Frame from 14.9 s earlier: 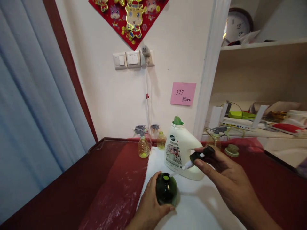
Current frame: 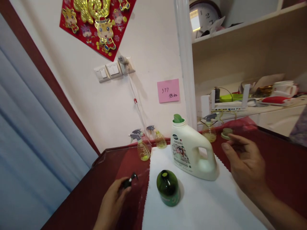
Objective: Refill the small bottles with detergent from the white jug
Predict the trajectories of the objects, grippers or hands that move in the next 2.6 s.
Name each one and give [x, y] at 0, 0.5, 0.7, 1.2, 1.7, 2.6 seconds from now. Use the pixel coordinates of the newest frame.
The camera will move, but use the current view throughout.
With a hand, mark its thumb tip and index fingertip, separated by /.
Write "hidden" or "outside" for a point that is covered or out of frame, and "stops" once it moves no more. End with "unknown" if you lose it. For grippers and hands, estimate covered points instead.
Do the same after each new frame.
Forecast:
black pump head with tube: [128, 183] [150, 149] [156, 149] [162, 167] [155, 172] [153, 174]
left hand: [129, 186]/[130, 179] [151, 150]/[148, 145] [156, 153]/[153, 147] [167, 173]/[164, 165] [169, 178]/[165, 168] [172, 184]/[164, 172]
right hand: [224, 144]/[228, 135] [218, 152]/[218, 145] [218, 156]/[217, 149] [171, 166]/[164, 156] [165, 176]/[160, 174] [165, 179]/[164, 171]

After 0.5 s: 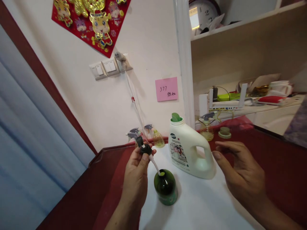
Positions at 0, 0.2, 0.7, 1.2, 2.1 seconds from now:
black pump head with tube: [146, 149] [152, 149] [159, 167] [151, 172] [150, 174]
left hand: [148, 150]/[145, 145] [153, 153]/[150, 146] [164, 173]/[161, 164] [166, 178]/[162, 168] [169, 184]/[162, 171]
right hand: [215, 152]/[215, 144] [215, 155]/[215, 148] [169, 166]/[162, 155] [162, 176]/[157, 174] [162, 179]/[161, 171]

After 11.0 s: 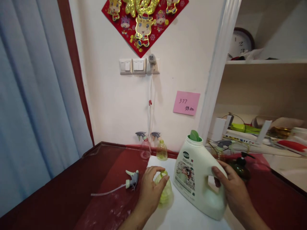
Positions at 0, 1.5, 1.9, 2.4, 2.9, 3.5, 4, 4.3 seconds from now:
white detergent jug: [199, 178] [214, 176] [212, 175] stops
right hand: [211, 165]/[212, 161] [209, 184]/[209, 167] [208, 185]/[208, 166] [207, 183]/[206, 167] [207, 184]/[206, 166] [208, 184]/[208, 167] stops

